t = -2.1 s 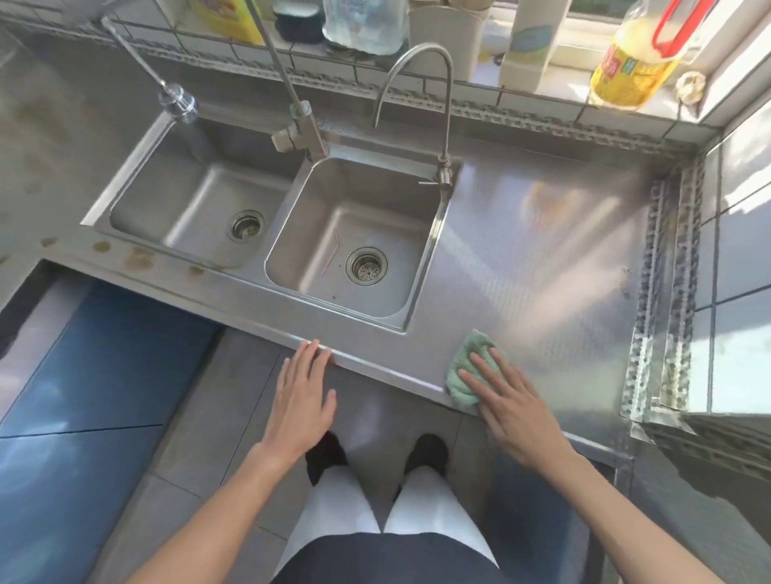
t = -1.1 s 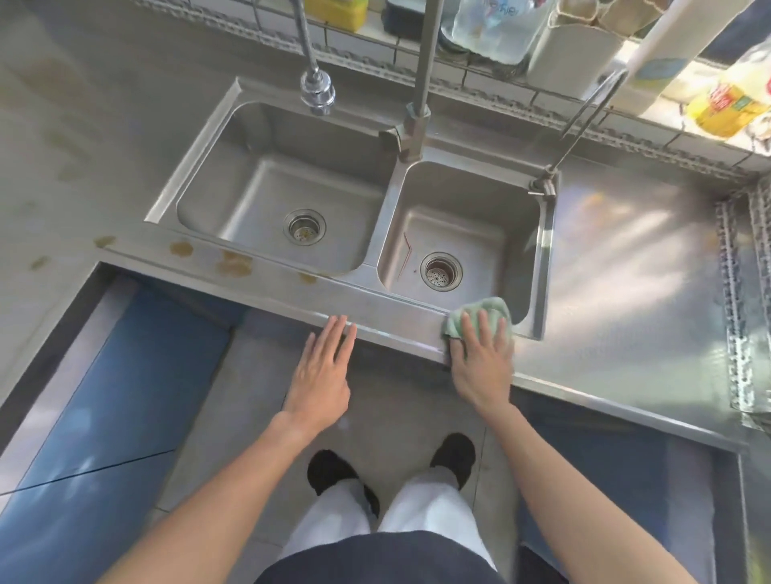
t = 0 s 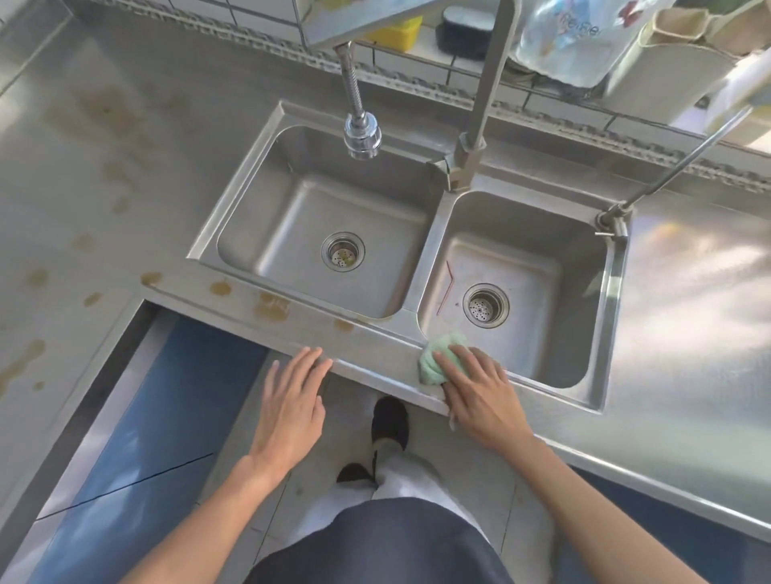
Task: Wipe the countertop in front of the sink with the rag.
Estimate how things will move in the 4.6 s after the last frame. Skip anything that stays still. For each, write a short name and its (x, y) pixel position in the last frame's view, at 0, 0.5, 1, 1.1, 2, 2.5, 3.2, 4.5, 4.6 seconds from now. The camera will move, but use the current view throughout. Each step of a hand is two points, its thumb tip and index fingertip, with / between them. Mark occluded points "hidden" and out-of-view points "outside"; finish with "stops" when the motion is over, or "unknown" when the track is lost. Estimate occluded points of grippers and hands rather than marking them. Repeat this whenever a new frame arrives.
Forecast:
light green rag: (443, 361) (361, 324) (347, 318) (321, 309) (319, 335) (247, 297) (223, 285) (179, 271) (183, 284)
left hand: (315, 398)/(324, 360) (308, 389)/(322, 360) (299, 397)/(312, 359) (284, 395)/(296, 356) (231, 382)/(237, 334) (193, 369)/(188, 315) (164, 350)/(172, 307) (155, 345)/(162, 308) (145, 348)/(152, 313)
right hand: (450, 388)/(442, 356) (356, 347)/(356, 324) (341, 340)/(343, 317) (317, 332)/(318, 309) (312, 369)/(315, 339) (232, 326)/(237, 299) (206, 314)/(210, 289) (174, 304)/(172, 279) (185, 315)/(175, 293)

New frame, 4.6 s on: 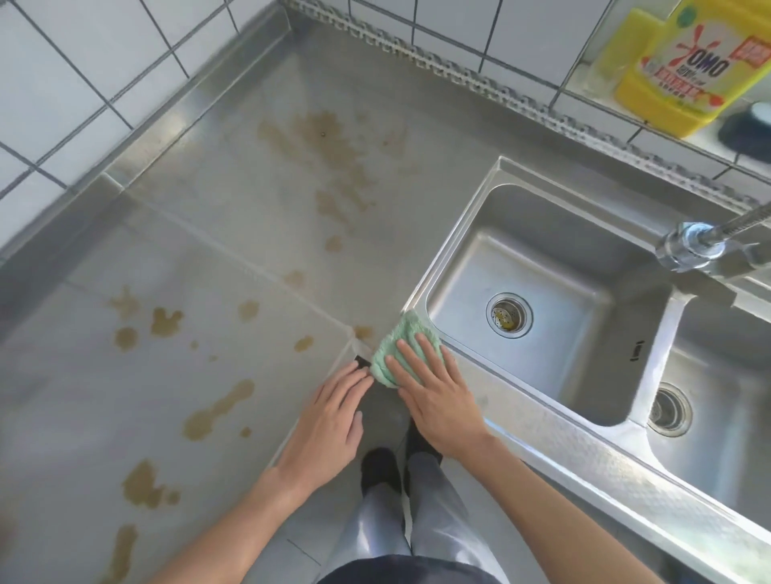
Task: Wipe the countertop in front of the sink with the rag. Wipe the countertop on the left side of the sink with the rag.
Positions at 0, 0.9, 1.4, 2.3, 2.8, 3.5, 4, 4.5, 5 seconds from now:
light green rag: (405, 349) (403, 237) (448, 170) (390, 177) (368, 138) (333, 177) (371, 169) (410, 150) (385, 156)
left hand: (356, 413)/(367, 375) (376, 353)/(377, 328) (409, 279)/(407, 255) (410, 285)/(411, 258) (410, 286)/(411, 258) (410, 284)/(411, 258) (409, 279)/(409, 253) (371, 246)/(374, 230) (279, 185)/(262, 176)
right hand: (407, 386)/(393, 356) (403, 267)/(391, 248) (443, 190)/(437, 172) (395, 201)/(380, 190) (361, 162)/(354, 148) (331, 198)/(317, 184) (371, 187)/(359, 173) (410, 171)/(400, 150) (382, 179)/(377, 163)

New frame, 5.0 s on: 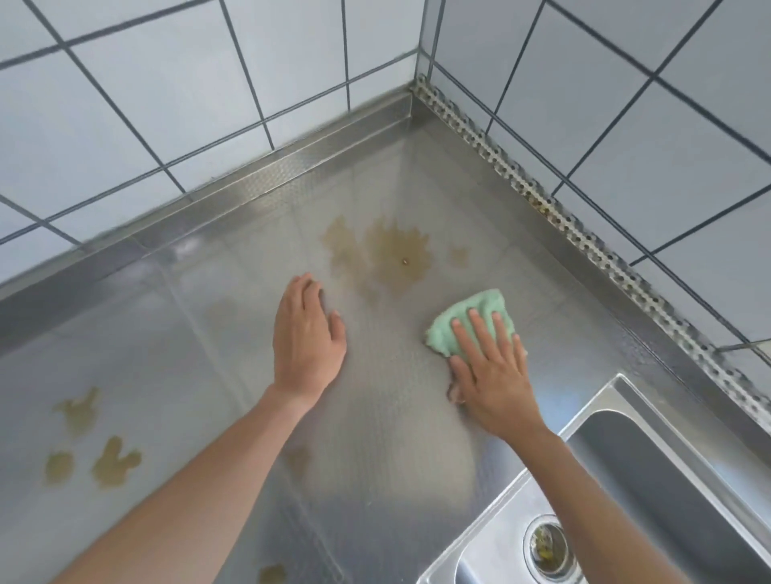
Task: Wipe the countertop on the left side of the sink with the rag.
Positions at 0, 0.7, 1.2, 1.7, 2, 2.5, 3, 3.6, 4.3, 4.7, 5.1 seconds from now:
light green rag: (471, 325) (431, 291) (341, 261) (411, 207) (350, 277) (440, 171) (341, 283) (366, 303) (435, 376) (485, 427) (427, 507)
left hand: (328, 314)/(312, 292) (313, 308)/(297, 284) (302, 315)/(298, 283) (301, 317)/(298, 286) (302, 317)/(298, 286) (302, 316)/(299, 285) (300, 316)/(298, 288) (302, 315)/(299, 288) outside/(444, 580) outside outside
right hand: (458, 358)/(457, 324) (430, 326)/(419, 295) (352, 283)/(325, 265) (404, 232)/(394, 205) (361, 304)/(333, 285) (432, 191)/(430, 171) (356, 310)/(327, 291) (362, 334)/(348, 301) (428, 417)/(415, 377) (487, 464)/(469, 424) (440, 550)/(409, 512)

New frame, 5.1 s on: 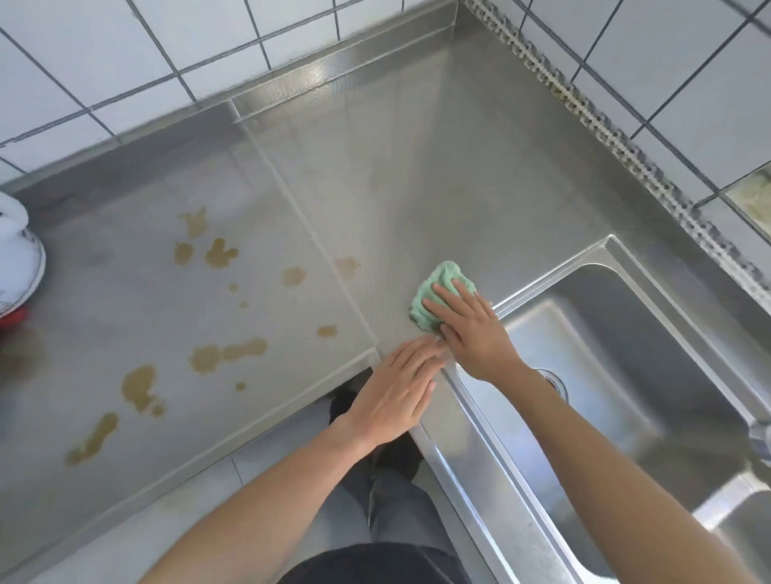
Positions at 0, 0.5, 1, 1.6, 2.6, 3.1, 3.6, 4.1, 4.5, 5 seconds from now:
light green rag: (442, 296) (387, 320) (395, 284) (340, 314) (251, 370) (206, 360) (273, 297) (387, 251) (297, 305) (292, 176)
left hand: (431, 377)/(439, 359) (328, 427)/(324, 391) (331, 439)/(328, 406) (195, 478)/(214, 440) (209, 478)/(217, 441) (204, 476)/(216, 438) (233, 419)/(239, 395) (245, 343)/(235, 315) (247, 345)/(235, 315) (249, 347)/(241, 319)
right hand: (448, 325)/(428, 300) (379, 348)/(369, 321) (371, 304)/(380, 278) (323, 338)/(331, 308) (257, 402)/(242, 371) (217, 391)/(188, 365) (272, 326)/(258, 293) (383, 277)/(379, 247) (305, 335)/(284, 312) (287, 200)/(279, 177)

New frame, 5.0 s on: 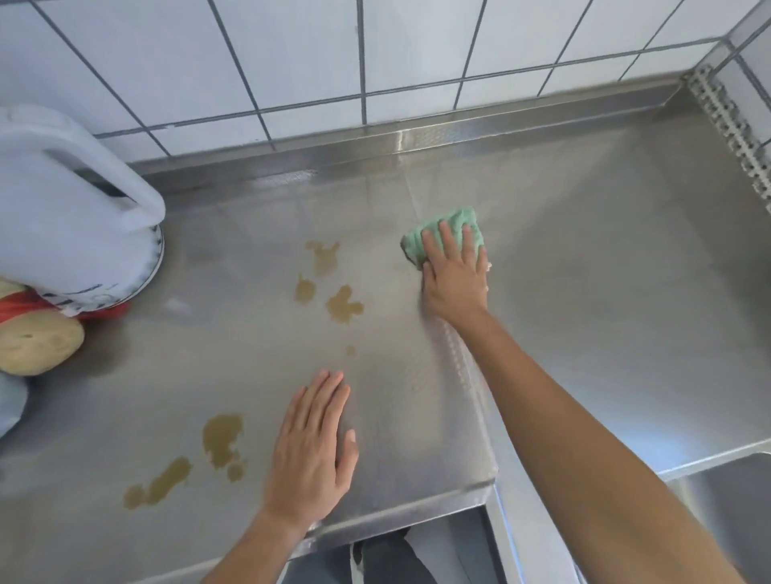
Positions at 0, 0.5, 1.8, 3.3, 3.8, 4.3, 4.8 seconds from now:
light green rag: (443, 238) (452, 300) (360, 326) (269, 330) (361, 394) (361, 493) (275, 488)
left hand: (347, 427)/(342, 386) (349, 429)/(344, 387) (349, 429)/(344, 387) (252, 563)/(276, 530) (254, 561)/(275, 529) (254, 559)/(275, 526) outside/(212, 565)
right hand: (430, 264)/(426, 233) (458, 334)/(438, 306) (365, 361)/(344, 332) (268, 366)/(253, 328) (360, 426)/(349, 384) (366, 542)/(352, 490) (252, 535)/(261, 484)

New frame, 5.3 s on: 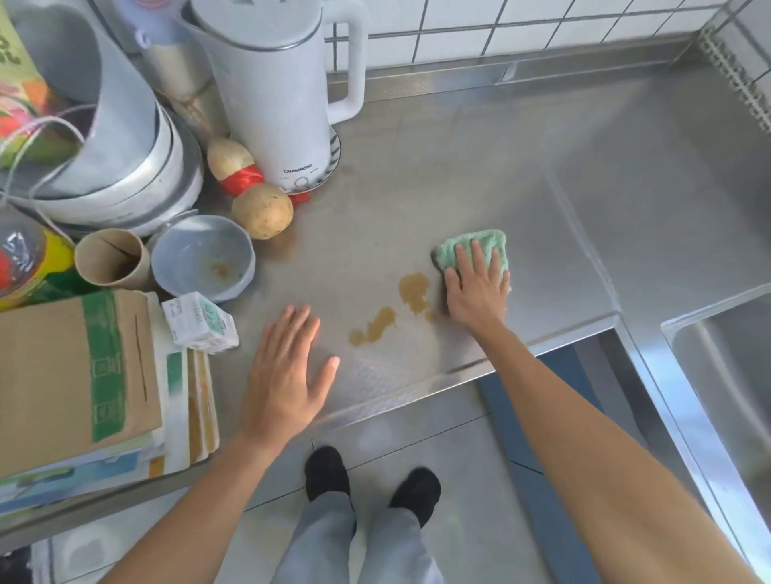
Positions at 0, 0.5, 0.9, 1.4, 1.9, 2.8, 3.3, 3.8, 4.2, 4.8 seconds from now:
light green rag: (472, 254) (446, 326) (378, 287) (476, 280) (404, 309) (436, 162) (382, 145) (506, 280) (424, 279) (497, 481)
left hand: (327, 356)/(310, 320) (302, 350)/(309, 321) (303, 350)/(309, 321) (303, 350)/(309, 320) (318, 323)/(319, 298) (337, 259)/(333, 232) (338, 259)/(336, 231) (339, 260)/(335, 235) (324, 346)/(324, 319) (337, 465)/(348, 450)
right hand: (453, 271)/(460, 249) (447, 354)/(435, 324) (366, 317)/(361, 286) (471, 307)/(464, 278) (411, 340)/(390, 314) (440, 186)/(426, 166) (382, 174)/(367, 151) (512, 309)/(494, 284) (412, 314)/(407, 278) (525, 522)/(496, 474)

